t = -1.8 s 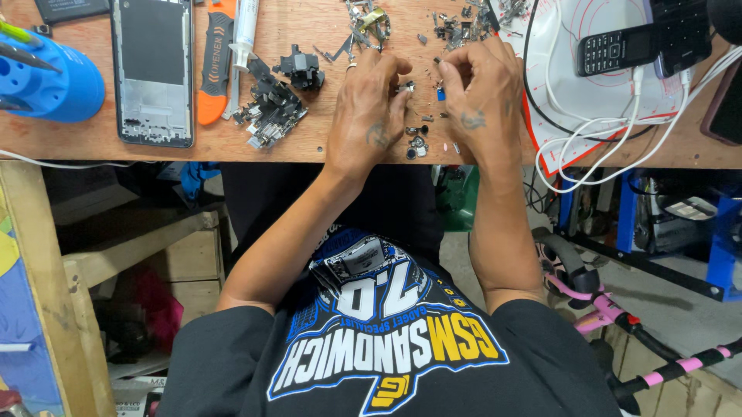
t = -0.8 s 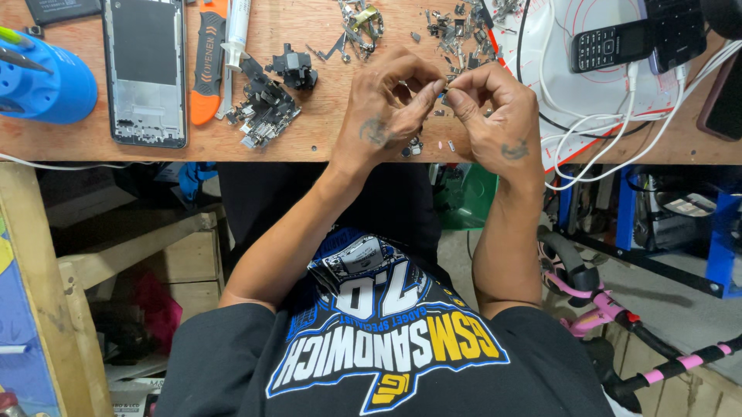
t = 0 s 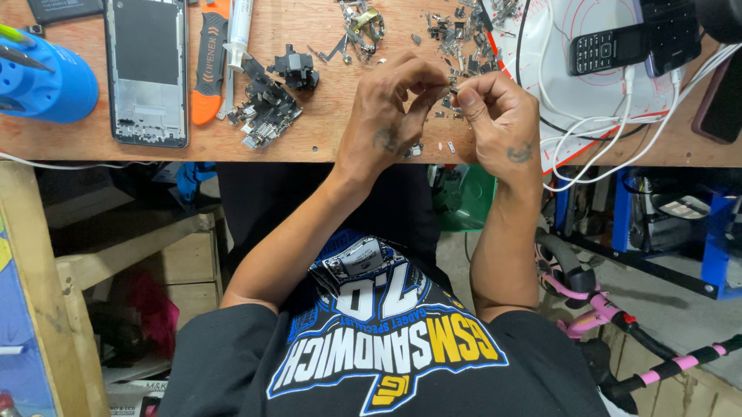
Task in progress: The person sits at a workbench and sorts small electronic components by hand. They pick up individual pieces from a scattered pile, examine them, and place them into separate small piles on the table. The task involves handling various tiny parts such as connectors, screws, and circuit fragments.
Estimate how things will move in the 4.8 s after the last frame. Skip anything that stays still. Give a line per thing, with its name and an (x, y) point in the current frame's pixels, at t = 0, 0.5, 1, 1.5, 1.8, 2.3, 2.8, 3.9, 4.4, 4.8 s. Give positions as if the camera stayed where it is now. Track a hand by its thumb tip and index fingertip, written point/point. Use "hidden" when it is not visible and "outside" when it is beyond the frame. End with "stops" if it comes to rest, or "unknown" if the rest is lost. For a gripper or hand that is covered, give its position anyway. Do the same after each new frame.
thin flex cable fragment: (452, 86) (434, 88) (431, 90) (429, 87) (422, 87) hidden hidden hidden hidden hidden
small black phone component: hidden hidden hidden hidden hidden hidden hidden (454, 23) (453, 20) (454, 69)
left hand: (442, 91)/(442, 80) (423, 99)/(427, 90) (415, 91)/(412, 89) (418, 91)/(406, 92) (414, 89)/(408, 90) (383, 80)/(379, 78) (379, 79)/(377, 77) (381, 79)/(380, 77) (385, 76)/(383, 74) (448, 78)/(452, 51)
right hand: (460, 91)/(460, 95) (435, 95)/(441, 94) (456, 76)/(453, 88) (449, 90)/(448, 79) (425, 93)/(433, 77) unknown

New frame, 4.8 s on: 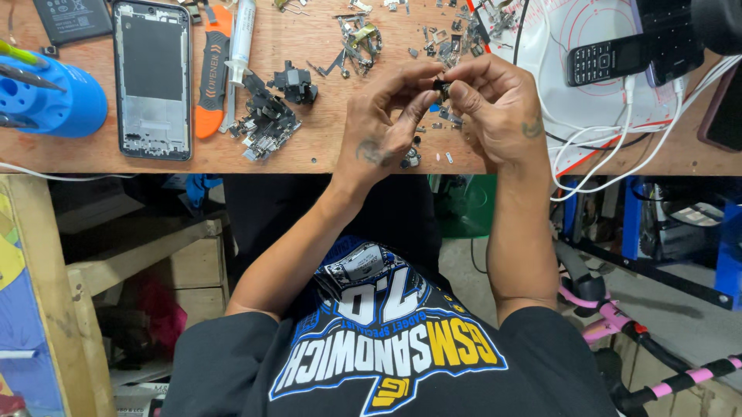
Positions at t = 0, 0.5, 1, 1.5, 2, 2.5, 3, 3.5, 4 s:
small black phone component: (441, 86) (429, 95) (430, 97) (435, 107) (425, 104) (402, 87) (392, 83) (403, 110) (387, 92)
left hand: (433, 95)/(437, 69) (421, 87)/(421, 87) (419, 96)/(420, 87) (427, 112)/(432, 98) (418, 110)/(420, 101) (398, 94)/(397, 87) (391, 90)/(389, 81) (398, 112)/(398, 112) (380, 95)/(384, 86)
right hand: (453, 88)/(451, 77) (433, 107)/(435, 84) (431, 107)/(439, 87) (432, 119)/(445, 102) (428, 112)/(437, 103) (410, 129)/(417, 124) (391, 154)/(379, 147) (397, 123)/(402, 99) (391, 149)/(382, 140)

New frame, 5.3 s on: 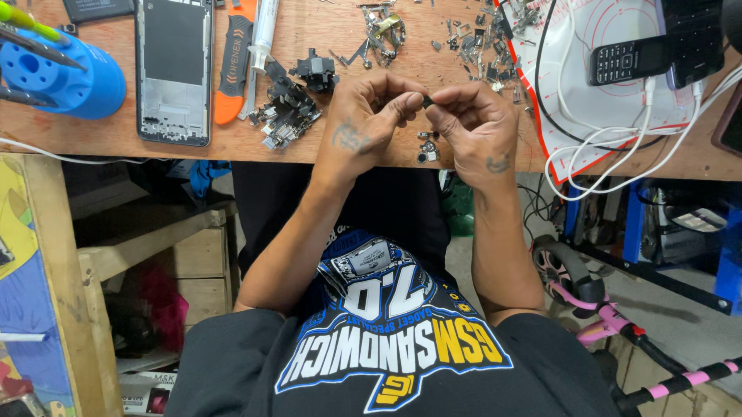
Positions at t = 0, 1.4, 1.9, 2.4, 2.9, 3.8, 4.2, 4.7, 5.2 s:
small black phone component: (427, 102) (445, 91) (452, 91) (447, 89) (450, 87) (373, 143) (373, 140) (377, 141) hidden
left hand: (417, 95)/(420, 93) (440, 93)/(432, 98) (448, 96)/(441, 99) (443, 88)/(437, 85) (416, 85)/(432, 72) (379, 158)/(372, 119) (376, 150)/(376, 130) (401, 133)/(396, 113) (424, 154)/(422, 136)
right hand: (430, 111)/(440, 100) (454, 94)/(457, 85) (452, 95)/(459, 81) (452, 86)/(455, 76) (455, 82)/(454, 73) (391, 135)/(384, 125) (393, 140)/(387, 127) (490, 115)/(491, 105) (469, 146)/(477, 133)

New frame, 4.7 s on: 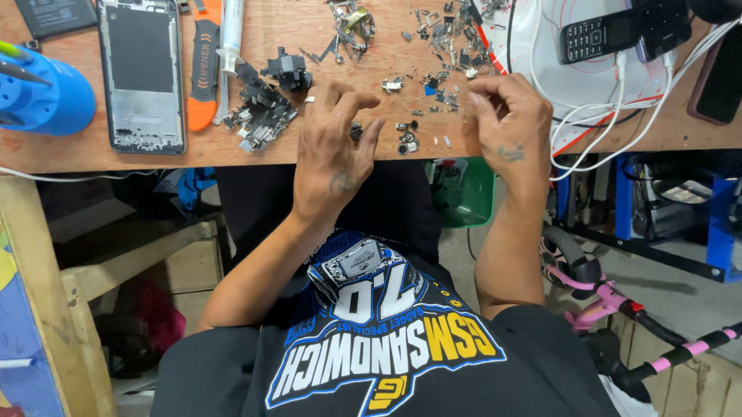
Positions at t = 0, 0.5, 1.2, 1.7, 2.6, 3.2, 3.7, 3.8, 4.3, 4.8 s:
left hand: (380, 122)/(372, 102) (405, 143)/(402, 125) (413, 139)/(420, 115) (421, 147)/(425, 131) (413, 105)/(415, 105) (412, 81)/(414, 77) (412, 77)/(414, 74) (413, 78)/(415, 73) (420, 77)/(420, 76) (442, 65)/(435, 45)
right hand: (468, 100)/(468, 89) (450, 132)/(457, 118) (450, 132)/(455, 117) (451, 142)/(455, 130) (467, 110)/(471, 101) (463, 96)/(472, 85) (471, 75)/(480, 75) (469, 77)/(476, 74) (471, 35)/(483, 27) (468, 42)/(479, 38)

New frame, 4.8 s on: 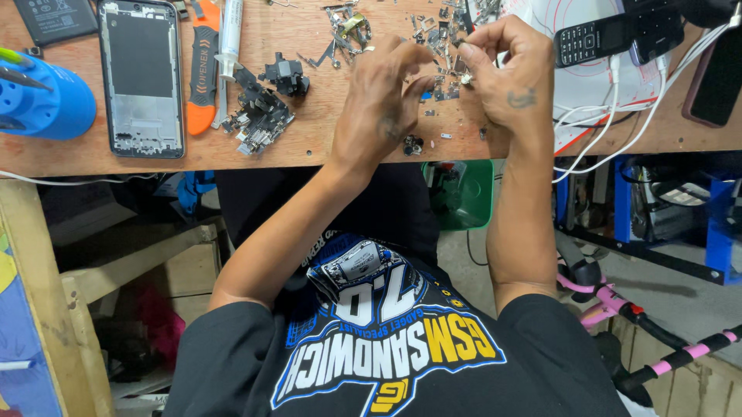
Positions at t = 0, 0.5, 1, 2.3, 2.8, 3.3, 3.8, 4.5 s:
small silver metal connector: (459, 43) (450, 71) (422, 88) hidden hidden hidden hidden hidden
left hand: (435, 76)/(428, 57) (437, 74)/(447, 63) (384, 73)/(396, 62) (396, 87)/(400, 80) (393, 84)/(397, 74) (393, 81)/(396, 74) (390, 80)/(392, 70) (383, 80)/(384, 70)
right hand: (462, 52)/(472, 48) (454, 79)/(458, 65) (420, 102)/(427, 86) (481, 99)/(484, 94) (480, 72)/(482, 64) (471, 79)/(478, 71) (466, 73)/(463, 52) (446, 42)/(450, 24)

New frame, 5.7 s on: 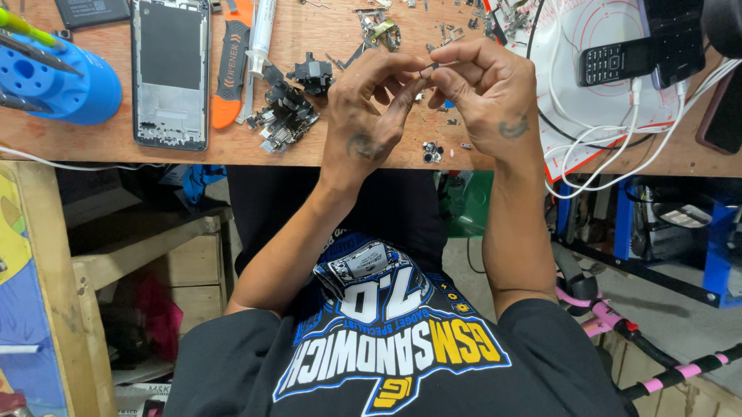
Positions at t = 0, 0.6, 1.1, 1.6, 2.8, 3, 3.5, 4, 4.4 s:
small flat gray fragment: (430, 68) outside hidden hidden hidden hidden hidden hidden hidden
left hand: (425, 82)/(421, 67) (411, 75)/(405, 47) (414, 85)/(416, 66) (429, 87)/(423, 87) (418, 75)/(410, 80) (418, 75)/(409, 81) (414, 73)/(407, 82) (409, 72)/(403, 80) (403, 89)/(401, 76)
right hand: (435, 75)/(436, 56) outside unknown

